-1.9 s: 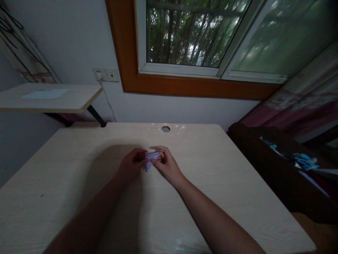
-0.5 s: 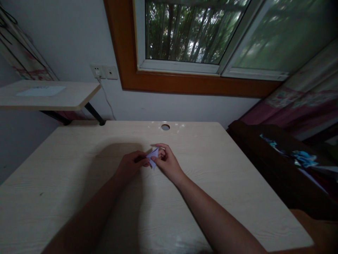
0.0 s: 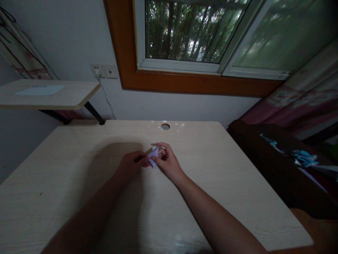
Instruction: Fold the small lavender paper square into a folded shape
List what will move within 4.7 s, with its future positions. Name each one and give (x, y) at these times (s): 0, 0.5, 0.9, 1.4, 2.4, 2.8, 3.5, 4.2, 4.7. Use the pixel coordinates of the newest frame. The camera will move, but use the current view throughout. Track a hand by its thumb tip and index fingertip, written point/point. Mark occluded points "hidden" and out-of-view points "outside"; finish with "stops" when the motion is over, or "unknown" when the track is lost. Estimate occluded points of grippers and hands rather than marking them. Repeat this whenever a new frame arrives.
right hand: (153, 158)/(157, 145) (152, 158)/(157, 145) (153, 157)/(157, 144) (153, 158)/(157, 145) (152, 159)/(156, 145) (152, 159)/(156, 145) (157, 153)/(162, 143) (159, 151)/(164, 141) (162, 149)/(168, 142)

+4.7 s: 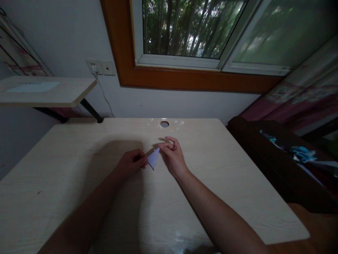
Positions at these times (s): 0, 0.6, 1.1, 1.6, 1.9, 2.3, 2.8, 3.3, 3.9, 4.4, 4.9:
lavender folded paper: (153, 158) (152, 154) (152, 153) (152, 154) (151, 153) (149, 151) (146, 148) (142, 146) (143, 145) (141, 143) (151, 154)
left hand: (148, 159)/(145, 162) (146, 156)/(144, 159) (147, 155)/(145, 158) (149, 157)/(147, 160) (147, 156)/(146, 160) (145, 154)/(144, 158) (143, 151)/(142, 155) (138, 148)/(138, 152) (139, 148)/(138, 152) (137, 147)/(137, 151) (148, 156)/(145, 161)
right hand: (161, 146)/(167, 139) (152, 156)/(156, 142) (153, 153)/(159, 142) (152, 154)/(157, 143) (151, 155)/(155, 144) (155, 151)/(160, 141) (155, 150)/(160, 143) (152, 154)/(157, 146) (151, 155)/(155, 146) (154, 151)/(156, 144) (151, 155)/(154, 145)

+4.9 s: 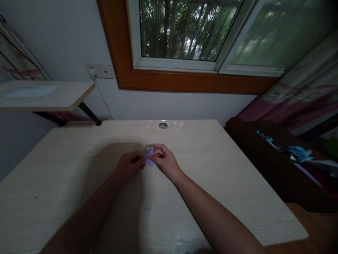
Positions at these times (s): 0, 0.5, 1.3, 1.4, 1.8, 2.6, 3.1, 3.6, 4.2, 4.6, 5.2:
left hand: (146, 159)/(144, 164) (147, 162)/(144, 167) (147, 159)/(146, 164) (148, 160)/(147, 164) (147, 160)/(146, 162) (144, 156)/(145, 160) (145, 157)/(144, 154) (145, 158)/(144, 158) stops
right hand: (149, 157)/(152, 147) (155, 151)/(161, 142) (151, 155)/(155, 146) (152, 154)/(156, 145) (155, 152)/(161, 143) (152, 155)/(156, 146) (149, 160)/(151, 150) (149, 161)/(151, 150) (149, 162)/(149, 150) (149, 161)/(150, 151) (148, 161)/(146, 158)

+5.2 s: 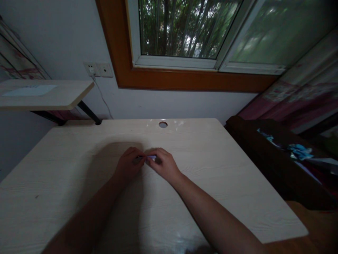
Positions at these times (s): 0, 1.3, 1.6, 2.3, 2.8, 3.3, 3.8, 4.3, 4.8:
lavender folded paper: (146, 157) (145, 153) (146, 158) (151, 151) (147, 156) (147, 158) (144, 152) (146, 155) (148, 158)
left hand: (144, 157)/(145, 158) (142, 155)/(141, 155) (143, 158)/(143, 158) (135, 149)/(134, 150) (144, 155)/(145, 156) (146, 157)/(146, 159) (139, 153)/(139, 155) (142, 154)/(143, 155) (144, 156)/(144, 158)
right hand: (148, 160)/(146, 157) (153, 153)/(151, 150) (150, 158)/(148, 158) (156, 150)/(155, 152) (153, 154)/(151, 155) (150, 158)/(148, 159) (161, 146)/(160, 147) (152, 154)/(152, 152) (152, 154)/(151, 155)

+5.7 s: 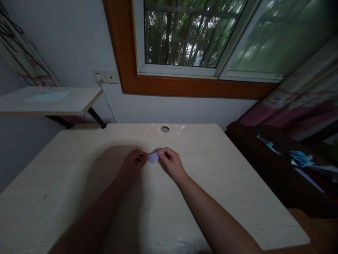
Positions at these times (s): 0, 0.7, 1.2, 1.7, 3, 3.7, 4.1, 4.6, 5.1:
lavender folded paper: (153, 157) (150, 164) (149, 165) (150, 165) (150, 163) (150, 163) (148, 157) (150, 159) (157, 151)
left hand: (147, 158)/(147, 157) (148, 162)/(148, 163) (148, 162)/(148, 162) (148, 161)/(148, 162) (147, 160)/(148, 161) (148, 161)/(148, 162) (144, 156)/(143, 158) (146, 157)/(146, 160) (139, 150)/(139, 152)
right hand: (159, 153)/(158, 155) (152, 162)/(151, 163) (152, 163)/(150, 164) (153, 162)/(150, 163) (154, 160)/(151, 161) (154, 161)/(151, 162) (162, 152)/(161, 153) (154, 157)/(153, 157) (163, 148)/(162, 152)

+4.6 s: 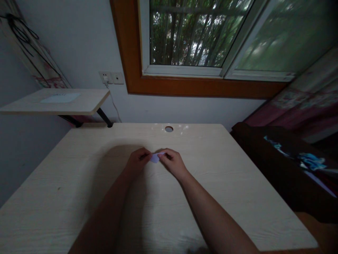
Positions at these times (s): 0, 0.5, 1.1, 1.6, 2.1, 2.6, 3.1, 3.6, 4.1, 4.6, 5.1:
lavender folded paper: (155, 157) (162, 150) (157, 154) (156, 158) (155, 160) (154, 156) (154, 158) (155, 154) stops
left hand: (151, 155)/(151, 158) (144, 148)/(145, 150) (152, 154)/(152, 154) (153, 156)/(153, 158) (154, 157)/(153, 159) (151, 153)/(149, 155) (152, 155)/(151, 157) (149, 151)/(148, 154) (147, 150)/(147, 152) stops
right hand: (159, 155)/(158, 155) (168, 147)/(167, 151) (162, 151)/(161, 153) (159, 155)/(157, 156) (158, 157)/(156, 159) (166, 149)/(164, 151) (159, 154)/(158, 155) (163, 150)/(162, 152) (164, 149)/(162, 151) (165, 149)/(163, 150) (167, 148)/(164, 151)

